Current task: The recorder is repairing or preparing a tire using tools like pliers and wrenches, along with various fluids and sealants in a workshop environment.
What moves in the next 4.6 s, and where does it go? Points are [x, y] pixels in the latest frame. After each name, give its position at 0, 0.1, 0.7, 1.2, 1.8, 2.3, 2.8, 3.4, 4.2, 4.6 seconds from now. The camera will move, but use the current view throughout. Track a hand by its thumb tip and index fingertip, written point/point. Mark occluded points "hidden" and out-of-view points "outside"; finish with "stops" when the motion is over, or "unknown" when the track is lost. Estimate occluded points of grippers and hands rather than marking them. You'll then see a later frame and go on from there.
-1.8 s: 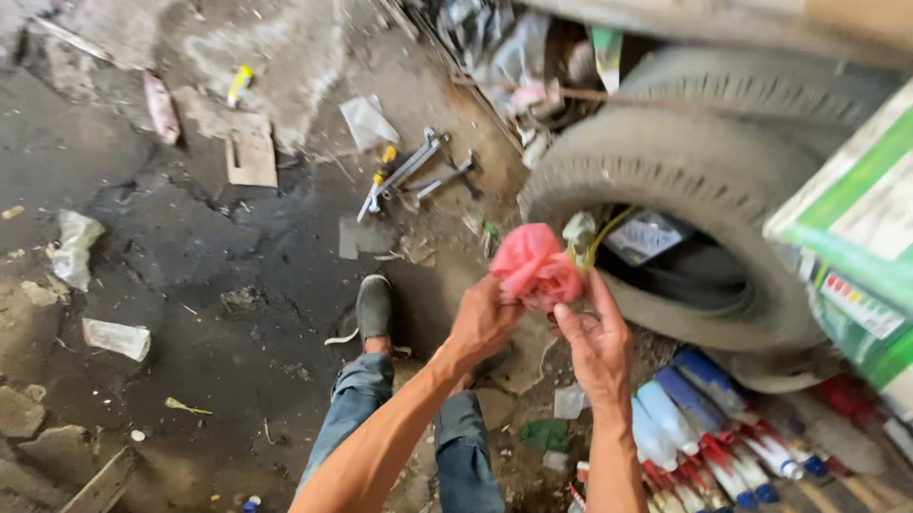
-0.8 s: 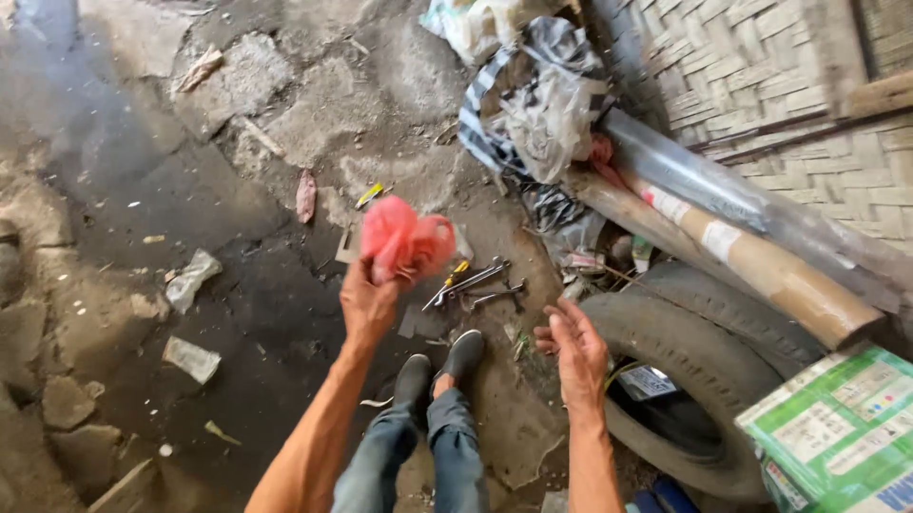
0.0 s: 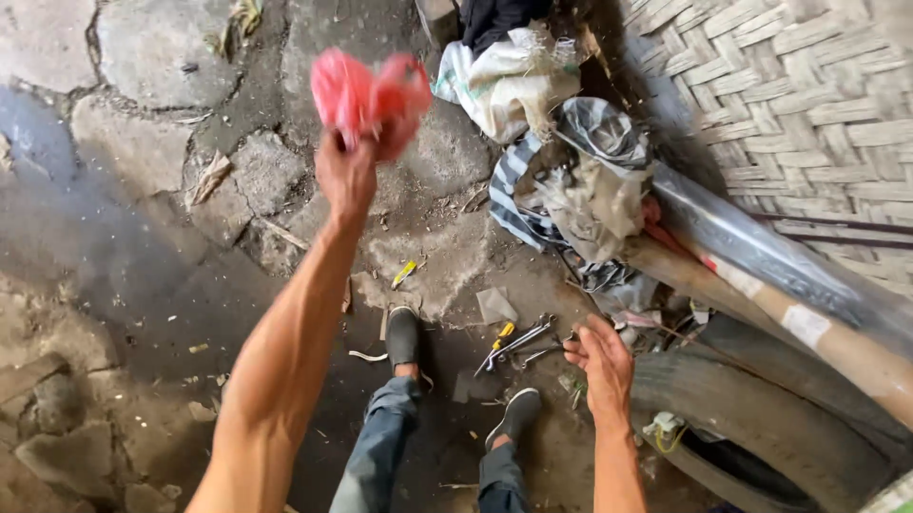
pink plastic bag: [369, 100] [361, 52] hidden hidden hidden hidden hidden hidden outside outside
silver offset ring wrench: [524, 339] [524, 339] [524, 339] [524, 339] [524, 339] [521, 334] [525, 340] [605, 421] outside outside
left hand: [368, 126]/[362, 131] [362, 72]/[349, 80] [374, 125]/[362, 120] [462, 354]/[461, 352] [515, 366]/[510, 365] [507, 350]/[505, 345] [510, 349]/[507, 347] [572, 451]/[565, 438] outside outside
right hand: [586, 332]/[590, 317] [573, 319]/[577, 307] [527, 289]/[532, 280] [554, 379]/[557, 372] [537, 370]/[538, 367] [510, 334]/[515, 342] [518, 338]/[519, 345] [590, 422]/[588, 427] outside outside

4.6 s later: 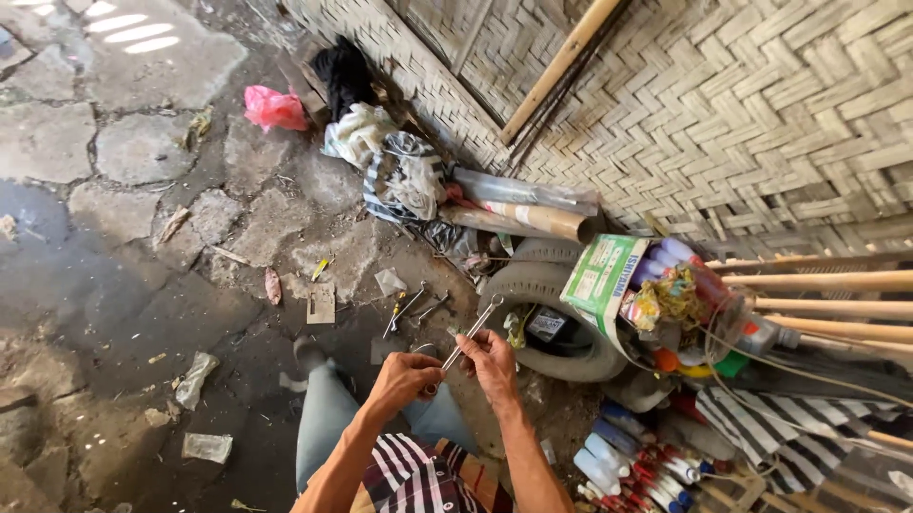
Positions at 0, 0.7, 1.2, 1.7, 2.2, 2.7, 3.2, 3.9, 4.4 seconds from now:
silver offset ring wrench: [471, 333] [370, 406] [231, 446] [134, 459] outside outside outside outside outside
left hand: [442, 369]/[442, 366] [353, 468]/[362, 458] outside/[238, 502] outside/[161, 512] outside outside outside outside outside
right hand: [460, 337]/[466, 341] [364, 427]/[366, 413] [231, 488]/[234, 469] [147, 497]/[152, 475] outside outside outside outside outside

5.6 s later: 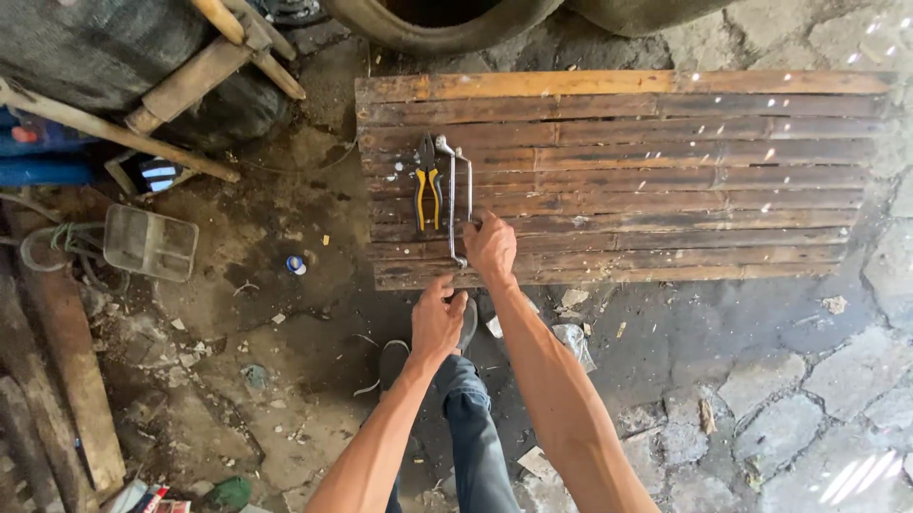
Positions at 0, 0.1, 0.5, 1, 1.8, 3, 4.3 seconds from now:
left hand: [465, 293]/[449, 274] [463, 299]/[448, 279] [451, 340]/[437, 316] [455, 451]/[445, 408] outside outside outside
right hand: [468, 223]/[477, 215] [474, 229]/[486, 225] [535, 287]/[541, 278] [622, 453]/[621, 437] outside outside outside

